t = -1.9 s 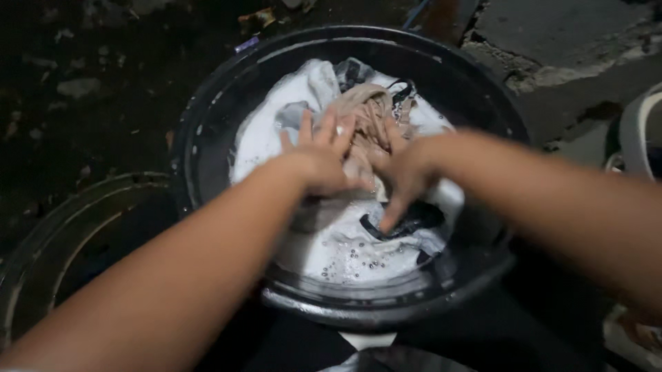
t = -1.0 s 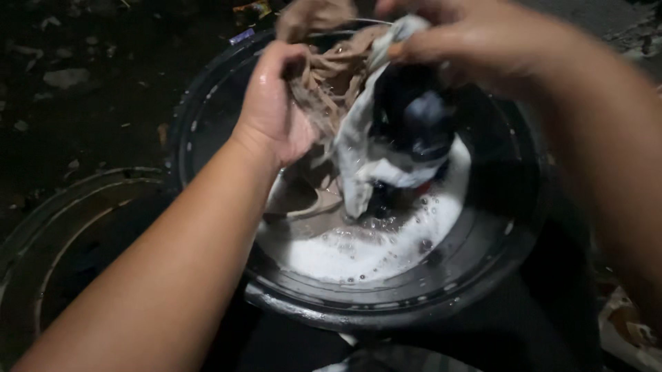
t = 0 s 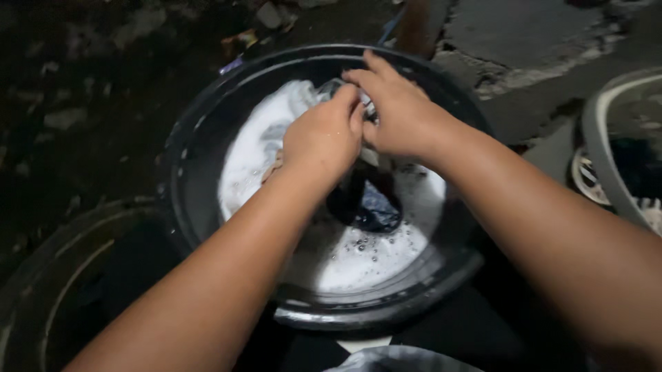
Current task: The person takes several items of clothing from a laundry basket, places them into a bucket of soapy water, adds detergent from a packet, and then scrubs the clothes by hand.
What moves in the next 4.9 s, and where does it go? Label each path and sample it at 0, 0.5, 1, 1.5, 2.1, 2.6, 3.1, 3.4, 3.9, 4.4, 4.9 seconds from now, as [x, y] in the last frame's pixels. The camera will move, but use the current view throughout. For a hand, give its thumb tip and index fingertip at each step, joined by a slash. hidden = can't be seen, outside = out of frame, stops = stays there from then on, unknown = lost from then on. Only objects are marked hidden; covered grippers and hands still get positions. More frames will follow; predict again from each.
pink and yellow Breeze detergent packet: hidden hidden hidden hidden outside outside [478, 111] [376, 131] [331, 190] stops
bundle of wet clothes: [362, 186] [327, 193] stops
left hand: [358, 115]/[353, 105] outside outside outside outside outside [420, 93]/[422, 88] [320, 130]/[321, 145] [332, 164]/[337, 158] [343, 167]/[327, 134] [343, 159]/[314, 170]
right hand: [361, 125]/[352, 73] outside outside [625, 320]/[622, 314] outside outside [559, 109]/[547, 81] [434, 119]/[423, 99] [368, 169]/[351, 153] [350, 167]/[352, 166] [341, 159]/[353, 170]

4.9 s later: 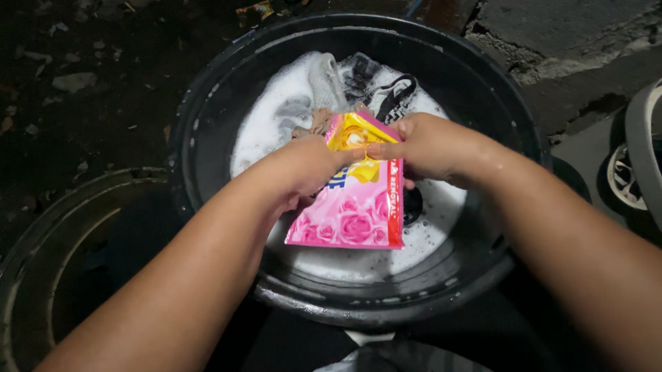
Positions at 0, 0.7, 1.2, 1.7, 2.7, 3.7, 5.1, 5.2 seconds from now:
left hand: [369, 155]/[335, 164] [360, 138]/[364, 173] [367, 186]/[350, 185] [369, 173]/[349, 168] [361, 157]/[351, 178] outside outside outside
right hand: [366, 155]/[376, 166] [367, 140]/[370, 163] [377, 187]/[370, 180] [365, 178]/[368, 170] [371, 151]/[370, 153] outside [595, 323]/[598, 308] [574, 327]/[574, 310]

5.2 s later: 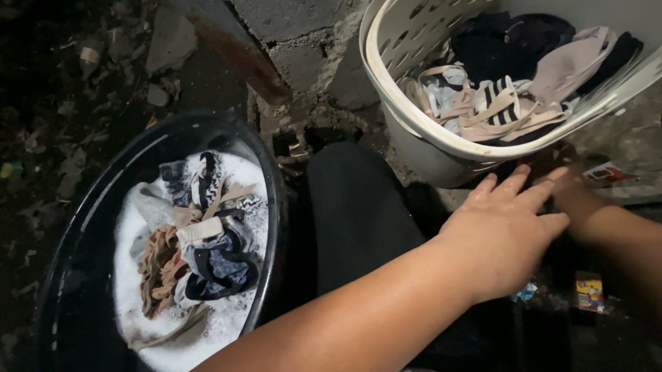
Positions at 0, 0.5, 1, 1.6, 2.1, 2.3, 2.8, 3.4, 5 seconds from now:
bundle of wet clothes: [194, 246] [194, 246] [194, 246] [194, 246] [175, 227] [185, 225] [207, 221] [175, 201] [177, 207]
left hand: [526, 249]/[565, 218] [522, 248]/[556, 221] [519, 253]/[553, 214] [354, 163]/[337, 177] [218, 250]/[168, 212] [240, 261]/[183, 207] [229, 251]/[209, 198] [146, 197]/[143, 186] [157, 211]/[143, 204]
right hand: [527, 184]/[522, 169] [517, 209]/[504, 197] [513, 197]/[506, 181] [391, 54]/[391, 32] [224, 234]/[187, 170] [251, 243]/[192, 193] [255, 219]/[211, 192] [159, 111]/[186, 136] unknown

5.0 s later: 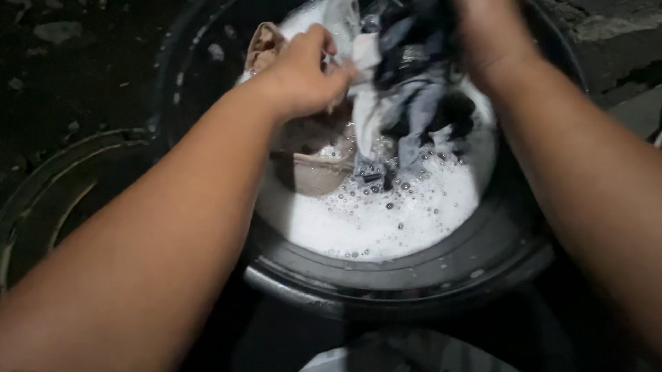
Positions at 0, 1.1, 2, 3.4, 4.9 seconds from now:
bundle of wet clothes: [393, 98] [415, 113] [368, 157] [379, 257] [379, 257]
grey and black underwear: hidden hidden hidden [404, 133] [412, 155]
left hand: [353, 76]/[331, 51] [401, 90]/[388, 88] [374, 245]/[360, 240] [386, 21]/[421, 51] [412, 85]/[424, 107]

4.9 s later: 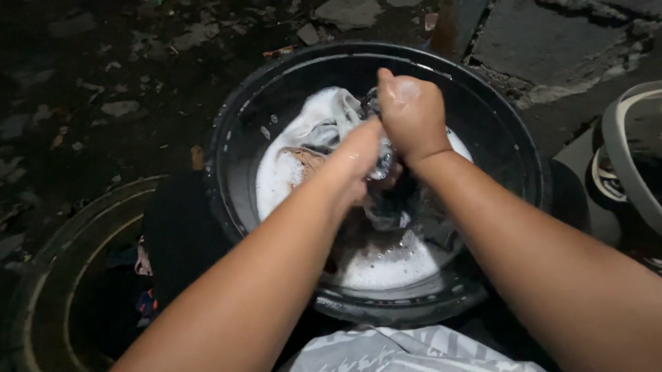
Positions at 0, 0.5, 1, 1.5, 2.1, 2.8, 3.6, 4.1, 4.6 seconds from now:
grey and black underwear: [385, 170] [381, 120] [365, 129] [363, 128] [367, 165] [372, 145] [375, 175] [362, 141] [384, 122]
left hand: [378, 121]/[390, 136] [308, 51]/[363, 71] [296, 62]/[313, 67] [347, 75]/[348, 66] [371, 110]/[383, 121] [363, 80]/[367, 109] [379, 112]/[390, 136] [330, 71]/[356, 92] [350, 84]/[364, 100]
right hand: [367, 89]/[371, 98] [446, 51]/[434, 93] [415, 105]/[422, 102] [371, 91]/[367, 108] [344, 100]/[348, 109] [375, 79]/[368, 84] [348, 80]/[355, 106] [368, 83]/[358, 100] [435, 55]/[400, 70]

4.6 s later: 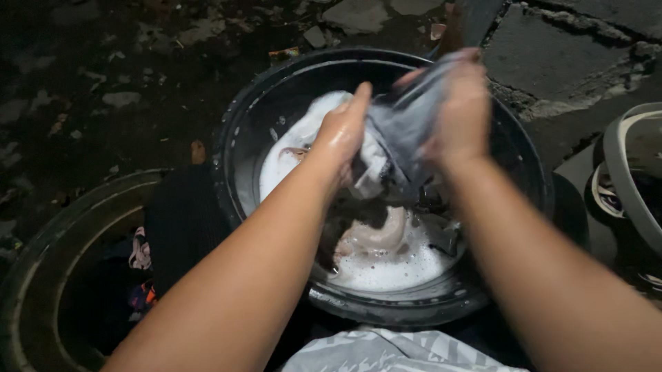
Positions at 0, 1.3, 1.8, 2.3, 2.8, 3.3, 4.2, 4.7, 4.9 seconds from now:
grey and black underwear: [398, 129] [402, 133] [387, 181] [381, 163] [386, 135] [378, 184] [389, 120] [384, 170] [371, 186]
left hand: [366, 91]/[378, 107] [400, 105]/[390, 131] [383, 112]/[406, 135] [382, 101]/[383, 121] [356, 87]/[380, 99] [380, 118]/[406, 134] [331, 63]/[353, 87] [396, 114]/[412, 131] [377, 108]/[394, 125]
right hand: [453, 67]/[418, 80] [445, 58]/[426, 85] [381, 83]/[379, 112] [389, 80]/[389, 102] [425, 68]/[407, 83] [362, 102]/[370, 128] [475, 41]/[428, 71] [378, 80]/[385, 103] [368, 95]/[374, 121]

